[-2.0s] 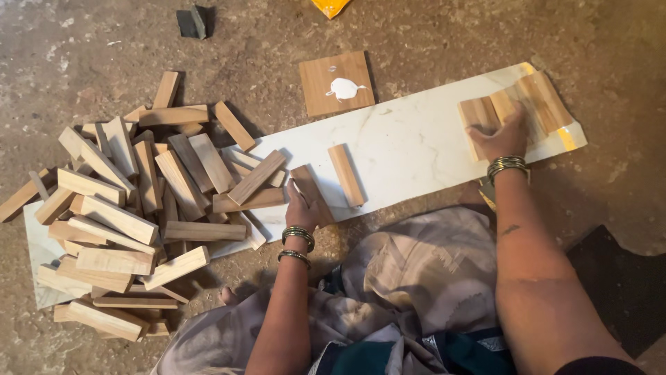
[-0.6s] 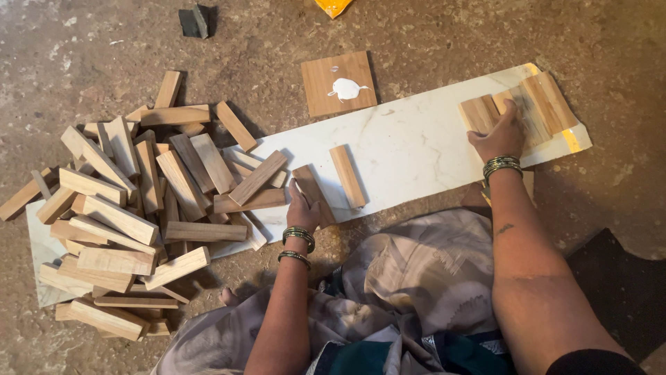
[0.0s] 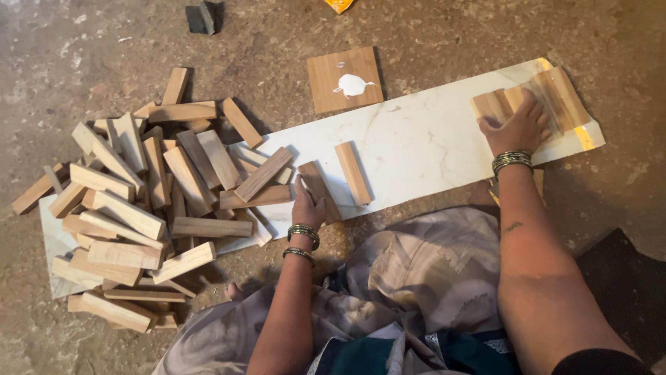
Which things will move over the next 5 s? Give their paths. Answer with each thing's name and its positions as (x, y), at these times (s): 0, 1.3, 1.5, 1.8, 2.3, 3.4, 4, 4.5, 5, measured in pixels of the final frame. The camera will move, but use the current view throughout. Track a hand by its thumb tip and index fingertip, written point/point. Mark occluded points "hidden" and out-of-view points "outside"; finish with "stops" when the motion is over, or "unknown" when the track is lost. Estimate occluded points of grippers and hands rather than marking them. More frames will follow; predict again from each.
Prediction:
glued pair of wooden blocks: (493, 121) (478, 150) stops
dark brown wooden block: (319, 192) (347, 184) (348, 185) (346, 185) (347, 184) (348, 182) (350, 177) (349, 166) (357, 168)
tan wooden block: (354, 173) (364, 177) (363, 179) (361, 180) (359, 180) (381, 171) stops
left hand: (324, 201)/(297, 176) (353, 216)/(337, 172) (354, 217)/(338, 173) (352, 217)/(339, 175) (355, 219)/(336, 171) (357, 190)/(337, 182) (348, 173)/(338, 168) (339, 167)/(343, 161) (346, 167)/(353, 156)
right hand: (481, 121)/(525, 90) (363, 185)/(365, 161) (364, 186)/(366, 162) (362, 183)/(366, 159) (355, 186)/(362, 155) (392, 116)/(374, 95) (396, 94)/(377, 72) (373, 114)/(361, 99) (373, 146)/(345, 138)

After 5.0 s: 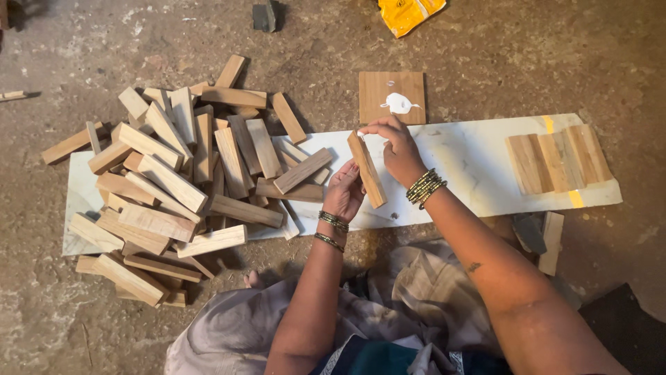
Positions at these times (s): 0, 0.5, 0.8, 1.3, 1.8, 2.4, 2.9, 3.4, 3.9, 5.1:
dark brown wooden block: (366, 170) (364, 170) (363, 170) (364, 171) (359, 171) (358, 171) (358, 170) (369, 181) (369, 183) (369, 191)
tan wooden block: (404, 173) (404, 173) (404, 173) (404, 173) (404, 173) (404, 173) (404, 173) (404, 173) (404, 173) (389, 182)
left hand: (355, 167)/(364, 156) (353, 166)/(362, 156) (351, 167)/(358, 155) (352, 169)/(361, 158) (348, 168)/(355, 158) (347, 169)/(354, 159) (347, 168)/(354, 158) (360, 175)/(371, 167) (359, 178)/(370, 170) (376, 226)/(355, 175)
right hand: (392, 147)/(364, 132) (398, 160)/(366, 144) (399, 186)/(368, 173) (397, 182)/(369, 157) (402, 201)/(371, 179) (408, 214)/(379, 200) (406, 218)/(387, 214) (408, 156)/(376, 142) (405, 161)/(381, 148) (389, 191)/(393, 174)

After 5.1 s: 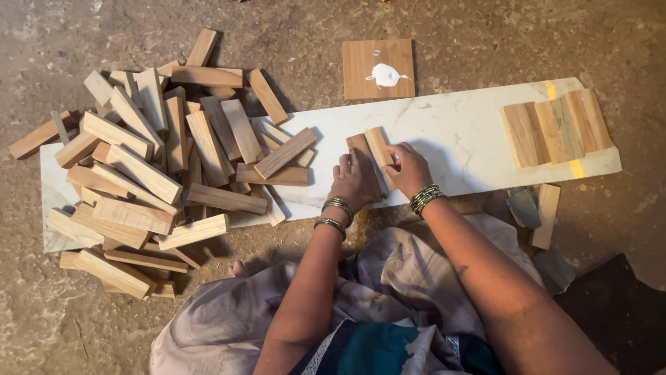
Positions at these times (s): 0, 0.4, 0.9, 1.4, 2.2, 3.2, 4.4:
dark brown wooden block: (363, 168) (363, 166) (363, 165) (363, 165) (362, 165) (361, 161) (474, 143)
tan wooden block: (382, 158) (380, 158) (379, 157) (380, 158) (380, 160) (379, 156) (492, 141)
left hand: (371, 203)/(349, 151) (369, 200)/(352, 152) (369, 199)/(354, 152) (372, 202)/(351, 151) (367, 185)/(347, 152) (332, 155)/(305, 130) (317, 160)/(290, 137)
right hand: (383, 167)/(387, 148) (381, 166)/(384, 148) (381, 167)/(383, 148) (385, 165)/(387, 142) (393, 163)/(392, 140) (355, 164)/(385, 123) (462, 143)/(506, 111)

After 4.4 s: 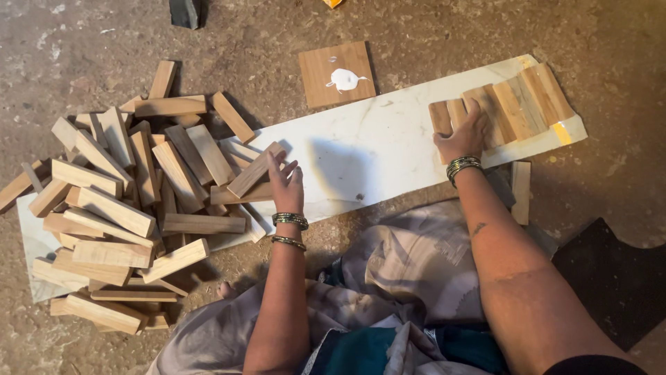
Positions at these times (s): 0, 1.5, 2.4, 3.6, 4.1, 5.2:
pinkish beige wooden block: (112, 255) (107, 237) (106, 177) (328, 167) stops
pale cream wooden block: (117, 213) (117, 213) (234, 141) (343, 160) stops
left hand: (298, 170)/(268, 152) (138, 206)/(125, 224) (147, 169)/(143, 163) (340, 205)/(317, 148) stops
right hand: (437, 133)/(472, 96) (228, 168)/(224, 145) (273, 148)/(277, 123) (349, 174)/(348, 145) stops

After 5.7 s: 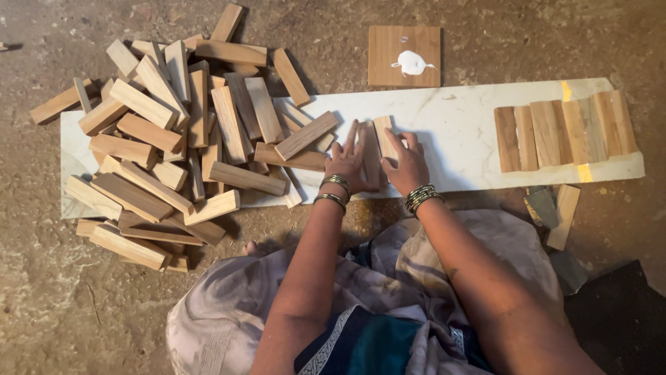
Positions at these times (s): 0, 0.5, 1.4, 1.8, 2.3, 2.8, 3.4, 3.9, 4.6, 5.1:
pinkish beige wooden block: (368, 154) (368, 156) (365, 141) (369, 130) (375, 130) (376, 131) (375, 130) (374, 129) (372, 129) (367, 130)
pale cream wooden block: (388, 147) (421, 133) stops
left hand: (374, 196)/(363, 131) (381, 164)/(348, 127) (360, 139)/(362, 137) (359, 132)/(366, 127) (367, 131)/(374, 125) (366, 132)/(375, 125) (366, 131)/(374, 123) (365, 131)/(373, 123) (363, 130)/(370, 121) (359, 132)/(365, 123)
right hand: (383, 161)/(385, 130) (440, 113)/(434, 86) (424, 53)/(423, 39) (397, 114)/(381, 94) (406, 114)/(377, 89) (411, 114)/(383, 88) (414, 135)/(382, 111) (412, 155)/(381, 132) (415, 170)/(384, 150) (415, 173)/(391, 165)

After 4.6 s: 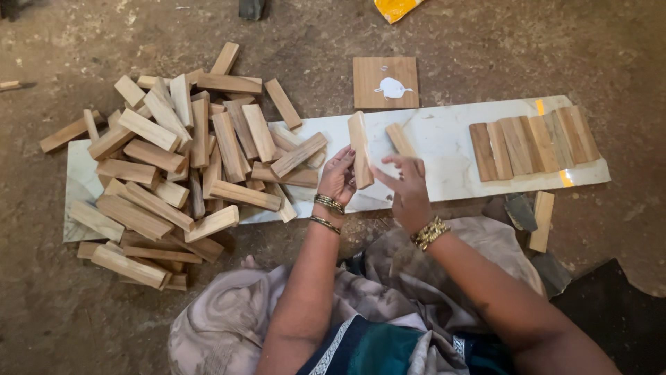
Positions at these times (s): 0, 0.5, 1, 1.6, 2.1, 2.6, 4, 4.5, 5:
pinkish beige wooden block: (360, 151) (356, 152) (352, 150) (354, 149) (358, 147) (362, 151) (371, 168) stops
pale cream wooden block: (404, 150) (404, 150) (404, 150) (404, 150) (404, 150) hidden (404, 153) (397, 157) (391, 161)
left hand: (352, 152)/(358, 144) (348, 154)/(354, 146) (342, 152)/(349, 145) (346, 151)/(353, 145) (350, 150)/(357, 143) (354, 153)/(362, 147) (370, 165)/(356, 148) (376, 199)/(354, 152) (374, 200)/(355, 155)
right hand: (402, 185)/(372, 167) (402, 188)/(378, 181) (416, 117)/(401, 91) (402, 123)/(392, 102) (406, 178)/(371, 160) (406, 168)/(368, 140) (403, 162)/(423, 124) (395, 170)/(408, 138) (390, 173)/(401, 145)

